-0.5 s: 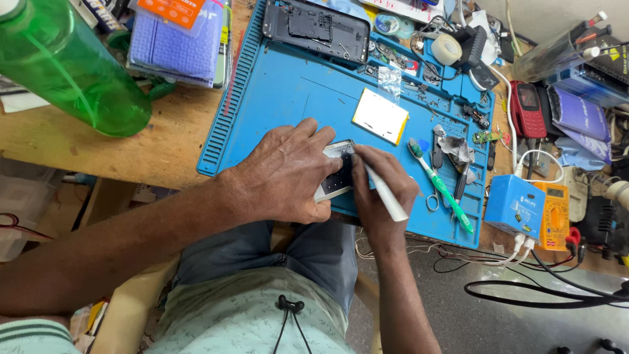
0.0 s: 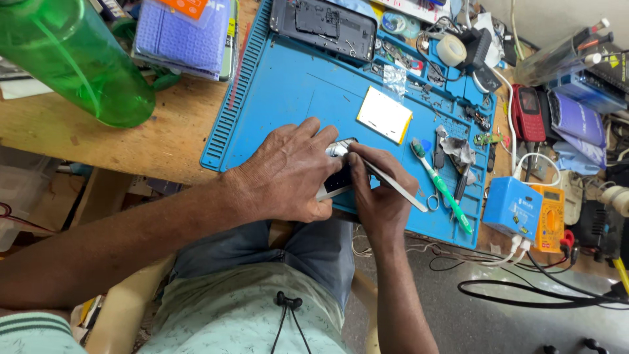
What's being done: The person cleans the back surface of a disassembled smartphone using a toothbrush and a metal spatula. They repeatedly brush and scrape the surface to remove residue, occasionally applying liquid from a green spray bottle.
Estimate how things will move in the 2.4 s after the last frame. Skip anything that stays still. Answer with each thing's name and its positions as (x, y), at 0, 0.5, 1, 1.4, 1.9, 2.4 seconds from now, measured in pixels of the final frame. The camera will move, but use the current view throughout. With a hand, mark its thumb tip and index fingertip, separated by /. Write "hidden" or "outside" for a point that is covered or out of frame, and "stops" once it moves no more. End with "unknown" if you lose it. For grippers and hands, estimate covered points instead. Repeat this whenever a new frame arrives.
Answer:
flat metal spatula: (390, 182) (394, 136) (399, 186) (379, 201) (382, 195) (375, 196)
right hand: (360, 155)/(363, 144) (360, 139)/(361, 130) (367, 156)/(371, 140) (351, 166)/(353, 154) (347, 164)/(349, 152) (346, 162)/(347, 152)

